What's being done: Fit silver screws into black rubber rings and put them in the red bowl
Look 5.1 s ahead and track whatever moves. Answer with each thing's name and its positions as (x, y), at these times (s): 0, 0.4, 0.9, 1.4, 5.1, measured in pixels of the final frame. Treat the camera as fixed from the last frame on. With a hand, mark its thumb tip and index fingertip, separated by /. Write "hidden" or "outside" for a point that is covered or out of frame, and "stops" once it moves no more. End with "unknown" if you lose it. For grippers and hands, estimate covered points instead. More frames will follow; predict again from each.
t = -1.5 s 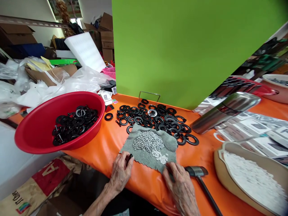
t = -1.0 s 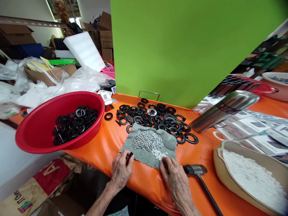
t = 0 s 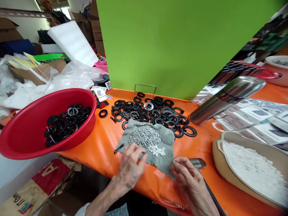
left hand: (143, 154)/(145, 154) (155, 157)/(158, 158) (155, 156)/(157, 158) (146, 153)/(149, 156) (150, 162)/(147, 152)
right hand: (173, 161)/(174, 164) (181, 165)/(177, 167) (166, 156)/(158, 156) (167, 157)/(155, 156) unknown

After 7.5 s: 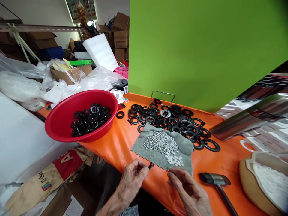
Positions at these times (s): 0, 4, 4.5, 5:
black rubber ring: hidden (146, 158) (150, 171) (154, 174)
short black pin: (150, 166) hidden hidden (167, 181)
left hand: (149, 168)/(148, 172) (150, 158)/(145, 158) (152, 185)/(145, 160) (156, 185)/(157, 170)

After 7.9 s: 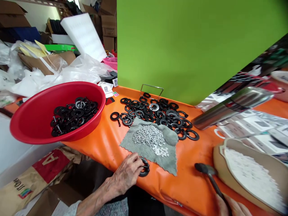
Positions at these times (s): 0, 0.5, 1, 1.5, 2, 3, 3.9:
black rubber ring: (143, 167) (144, 167) (144, 168) (142, 163) (140, 162) (139, 164) (93, 125)
silver screw: hidden hidden hidden hidden (153, 157) (138, 161) hidden
left hand: (141, 167)/(145, 172) (140, 166)/(145, 169) (141, 166)/(144, 168) (141, 159)/(140, 162) (141, 158)/(138, 163) (138, 162)/(140, 166) (92, 124)/(94, 125)

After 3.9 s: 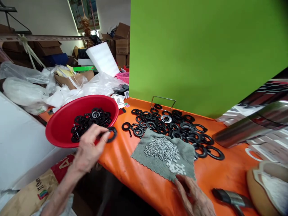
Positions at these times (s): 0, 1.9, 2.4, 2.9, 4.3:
black rubber ring: (126, 127) (126, 127) (126, 127) (126, 127) (155, 184)
short black pin: (130, 133) (129, 131) (144, 164) (153, 172) (171, 192)
left hand: (109, 133)/(110, 134) (130, 133)/(130, 131) (148, 162)/(145, 162) (157, 177)/(154, 177) (155, 194)/(159, 179)

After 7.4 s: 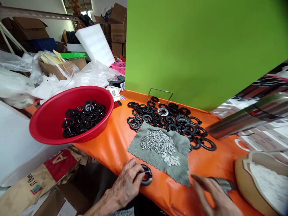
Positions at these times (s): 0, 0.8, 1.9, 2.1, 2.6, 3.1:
black rubber ring: (145, 175) (132, 167) (141, 170) (145, 169) (148, 170) (148, 174)
left hand: (142, 173)/(145, 178) (129, 166)/(132, 169) (139, 167)/(138, 171) (141, 166)/(142, 170) (149, 168)/(149, 170) (146, 173)/(148, 176)

